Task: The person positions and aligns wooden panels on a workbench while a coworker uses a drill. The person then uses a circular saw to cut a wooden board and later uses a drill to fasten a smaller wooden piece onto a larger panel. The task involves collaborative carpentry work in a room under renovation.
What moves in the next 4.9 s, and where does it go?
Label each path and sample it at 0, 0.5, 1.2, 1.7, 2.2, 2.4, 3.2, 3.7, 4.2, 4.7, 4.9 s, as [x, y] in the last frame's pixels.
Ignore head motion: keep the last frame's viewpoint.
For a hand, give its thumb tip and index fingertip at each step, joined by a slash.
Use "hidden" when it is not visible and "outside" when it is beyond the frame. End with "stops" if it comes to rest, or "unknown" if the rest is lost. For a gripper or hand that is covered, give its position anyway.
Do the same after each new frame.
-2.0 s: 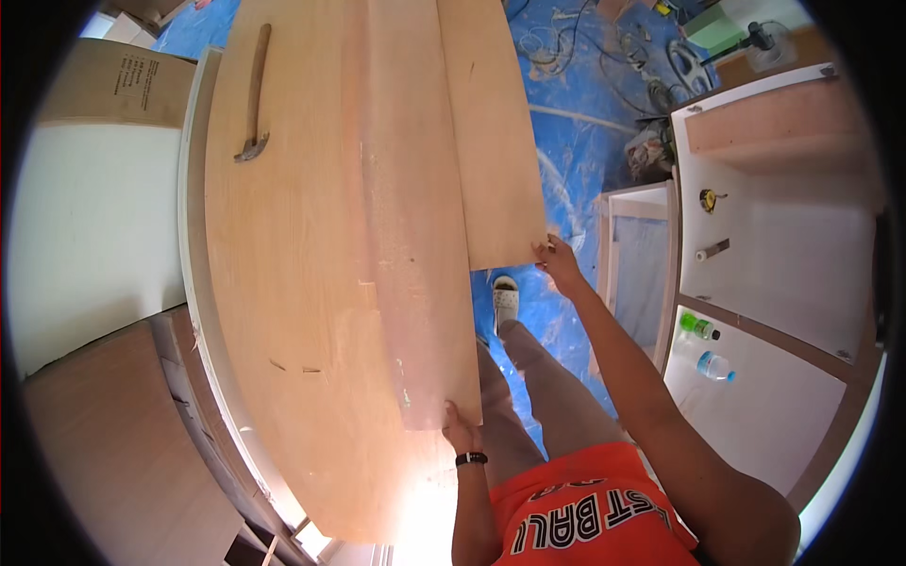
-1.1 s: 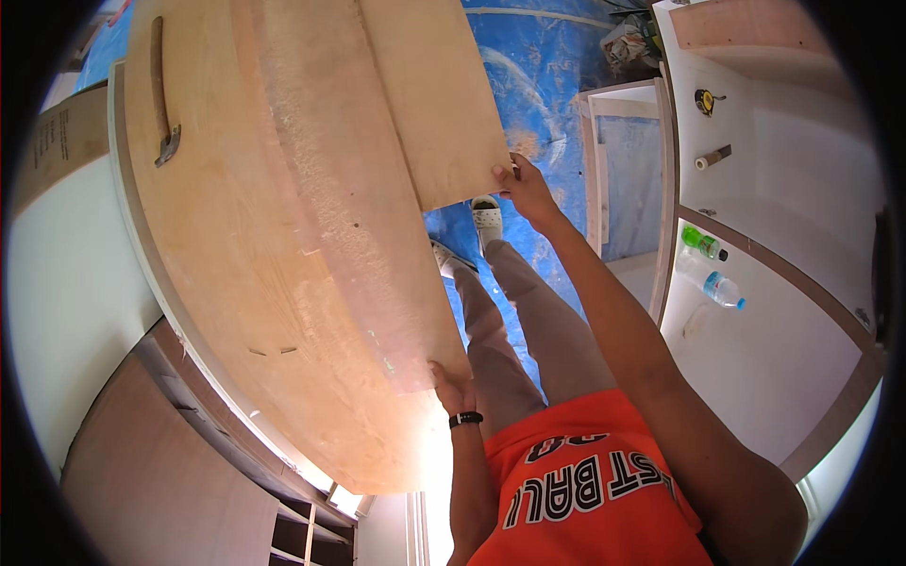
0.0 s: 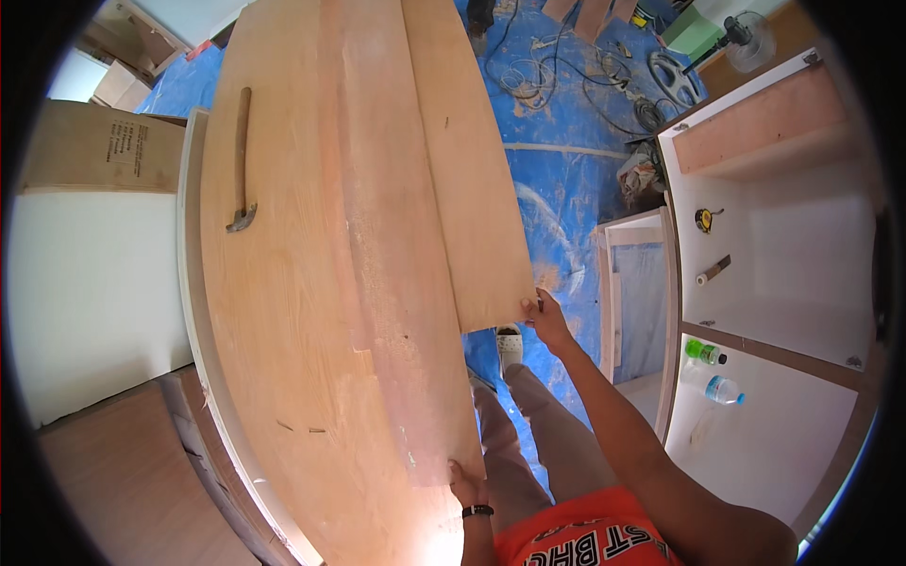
long pinkish plywood strip: [394, 241] [398, 266] [404, 288] [395, 291] stops

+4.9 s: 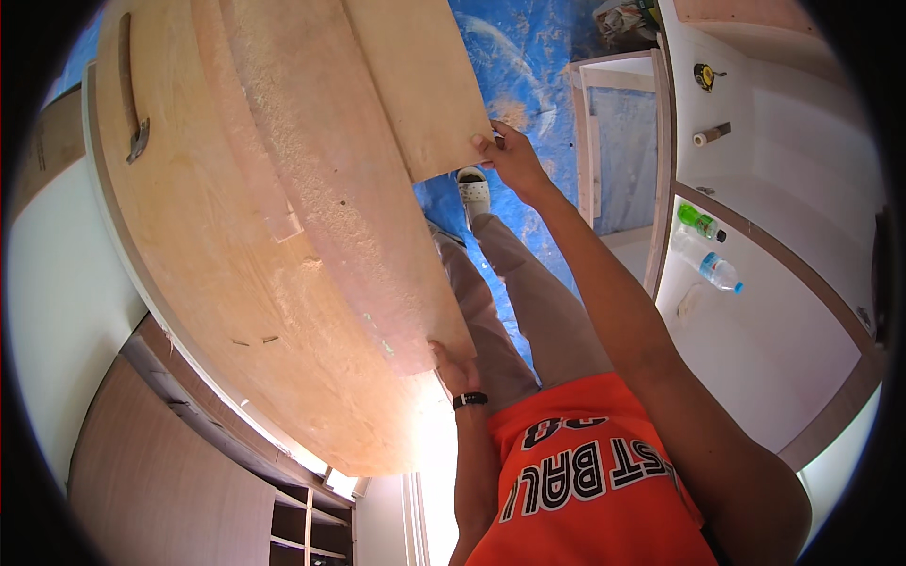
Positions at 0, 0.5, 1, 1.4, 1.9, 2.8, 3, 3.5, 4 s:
long pinkish plywood strip: [327, 158] [331, 159] [334, 160] [352, 134] [306, 63] [430, 232] [426, 240] [305, 47] [306, 43]
right hand: [472, 135]/[476, 125] [472, 136]/[475, 126] [465, 140]/[481, 120] [417, 173]/[490, 106] [418, 171]/[492, 103] [457, 118]/[479, 101] [475, 81]/[487, 82] [472, 85]/[483, 87] [475, 89]/[480, 92]

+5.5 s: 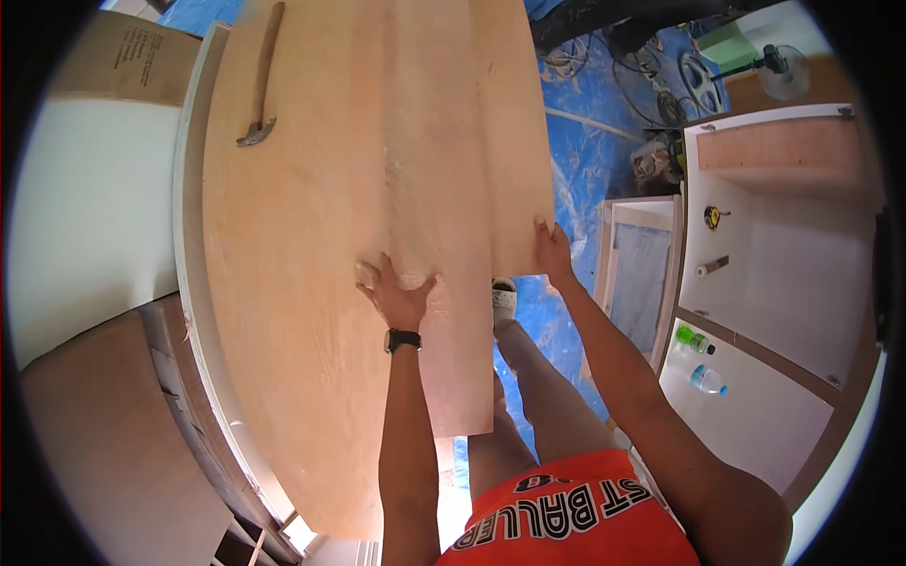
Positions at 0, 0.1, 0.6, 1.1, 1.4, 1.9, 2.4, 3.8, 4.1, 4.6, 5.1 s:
long pinkish plywood strip: [436, 191] [434, 196] [424, 208] [425, 139] [431, 123] [434, 113] stops
right hand: [539, 220]/[535, 224] [536, 219]/[534, 225] [526, 220]/[528, 227] [530, 308]/[548, 298] [540, 282]/[562, 271] [515, 241]/[539, 219] [515, 244]/[537, 223] stops

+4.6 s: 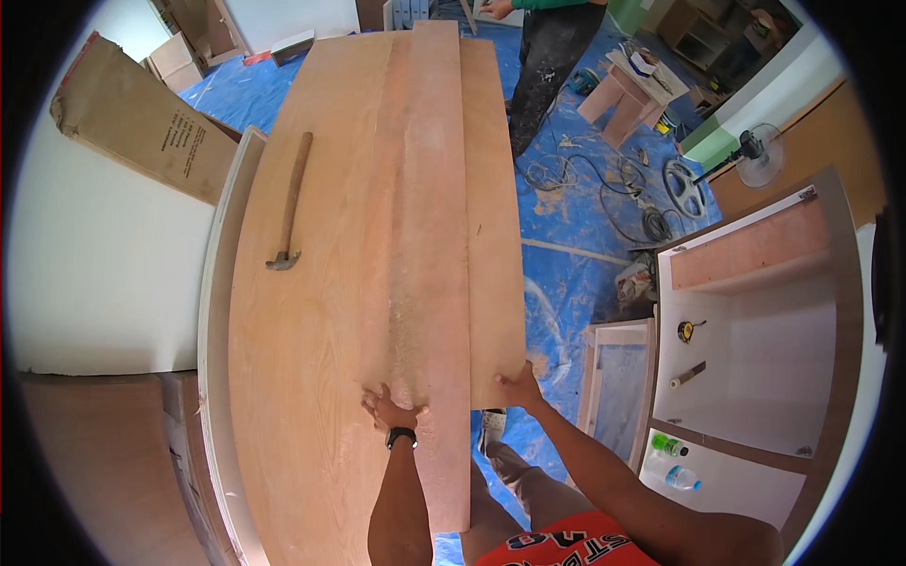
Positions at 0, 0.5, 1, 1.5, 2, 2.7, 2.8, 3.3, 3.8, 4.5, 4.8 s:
right hand: [494, 377]/[515, 360] [494, 377]/[515, 362] [494, 377]/[515, 361] [494, 378]/[515, 361] [495, 377]/[515, 361] [494, 377]/[515, 360] [495, 377]/[515, 361] [494, 377]/[515, 360] [495, 376]/[515, 360] [484, 379]/[494, 366] [482, 376]/[504, 361]

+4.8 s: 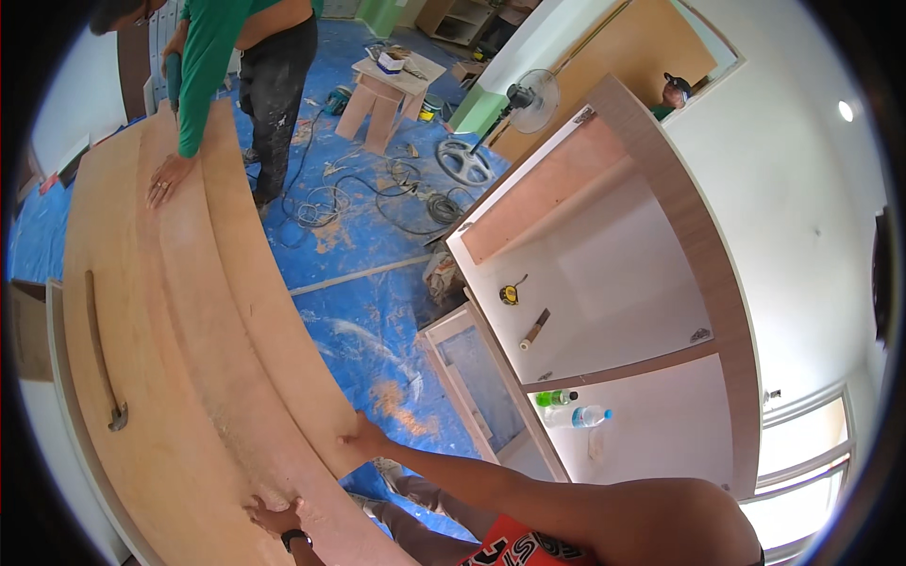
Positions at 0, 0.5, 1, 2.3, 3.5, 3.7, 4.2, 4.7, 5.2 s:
long pinkish plywood strip: [219, 354] [221, 354] [222, 353] [233, 377] [236, 377] [236, 375] [242, 380] [237, 379] [258, 412]
right hand: [338, 440]/[351, 415] [338, 439]/[352, 414] [337, 439]/[352, 414] [341, 434]/[338, 417] [343, 432]/[345, 415] [341, 434]/[341, 416] [342, 432]/[343, 417] [340, 431]/[348, 413] [348, 430]/[368, 402]

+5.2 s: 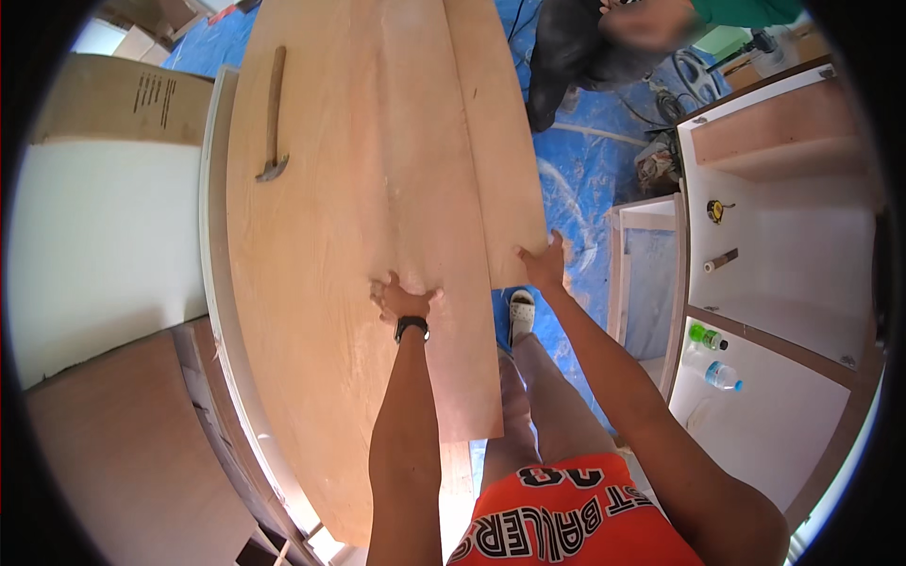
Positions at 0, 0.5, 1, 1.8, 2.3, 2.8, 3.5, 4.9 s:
long pinkish plywood strip: [435, 198] [437, 220] [441, 230] [444, 231] [448, 229] [442, 242] [448, 260] [446, 262]
left hand: [439, 293]/[389, 271] [439, 293]/[386, 271] [427, 358]/[390, 349] [431, 363]/[398, 348] stops
right hand: [519, 250]/[552, 232] [473, 343]/[492, 333] [473, 340]/[493, 325] [483, 346]/[495, 334] stops

